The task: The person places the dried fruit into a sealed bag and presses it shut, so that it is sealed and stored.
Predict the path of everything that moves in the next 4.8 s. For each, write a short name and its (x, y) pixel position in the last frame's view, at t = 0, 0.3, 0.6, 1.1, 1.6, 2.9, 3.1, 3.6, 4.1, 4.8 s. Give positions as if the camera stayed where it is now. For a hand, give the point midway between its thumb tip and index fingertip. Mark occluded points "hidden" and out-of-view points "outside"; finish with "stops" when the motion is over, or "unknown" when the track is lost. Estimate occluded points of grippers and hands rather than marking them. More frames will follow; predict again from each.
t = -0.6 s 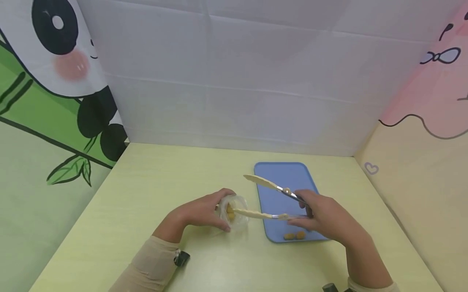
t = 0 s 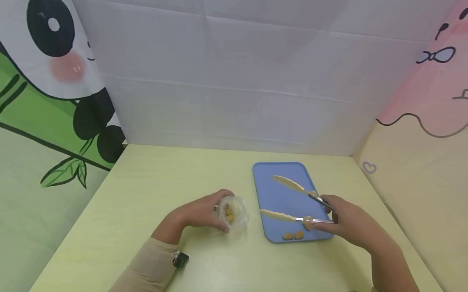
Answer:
yellow-tipped metal tongs: (307, 208) (325, 214) (334, 225) (339, 232) (339, 228) (278, 206) (275, 207) (278, 206) (302, 212) (328, 234)
dried fruit piece: (307, 224) (307, 224) (307, 224) (307, 225) (305, 218) (240, 195) hidden hidden hidden hidden
right hand: (309, 218) (328, 225) (340, 236) (349, 243) (348, 240) (286, 217) (279, 216) (284, 216) (305, 221) (330, 241)

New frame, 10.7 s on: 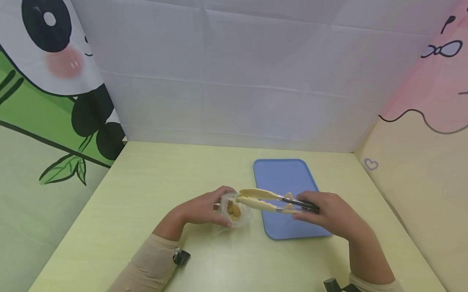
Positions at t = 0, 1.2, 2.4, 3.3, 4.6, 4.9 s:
yellow-tipped metal tongs: (280, 204) (354, 183) (346, 207) stops
clear zip bag: (235, 210) (232, 206) (231, 205) (237, 226) (244, 213) (246, 209)
left hand: (228, 208) (225, 203) (223, 202) (230, 218) (232, 213) (232, 213)
right hand: (288, 211) (345, 191) (336, 184) (244, 217) (270, 200) (275, 196)

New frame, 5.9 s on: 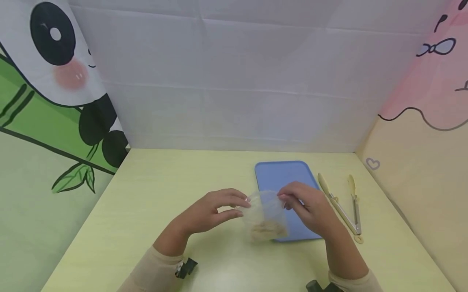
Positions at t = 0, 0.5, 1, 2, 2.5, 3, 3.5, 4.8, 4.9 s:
clear zip bag: (265, 217) (242, 211) (245, 208) (243, 212) (244, 213) (246, 215) stops
left hand: (237, 210) (226, 199) (218, 193) (225, 200) (226, 202) (222, 200) (222, 201) stops
right hand: (274, 197) (265, 191) (237, 221) (255, 206) (259, 205) (261, 200) (263, 199) (261, 205) (261, 205)

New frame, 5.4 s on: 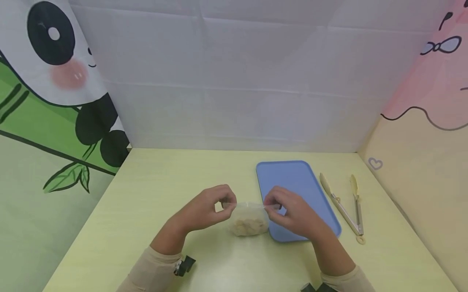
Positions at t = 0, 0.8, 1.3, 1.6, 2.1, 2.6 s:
left hand: (225, 207) (228, 209) (229, 210) (234, 212) (237, 214) (242, 217)
right hand: (260, 208) (258, 209) (259, 210) (257, 211) (255, 212) (251, 215)

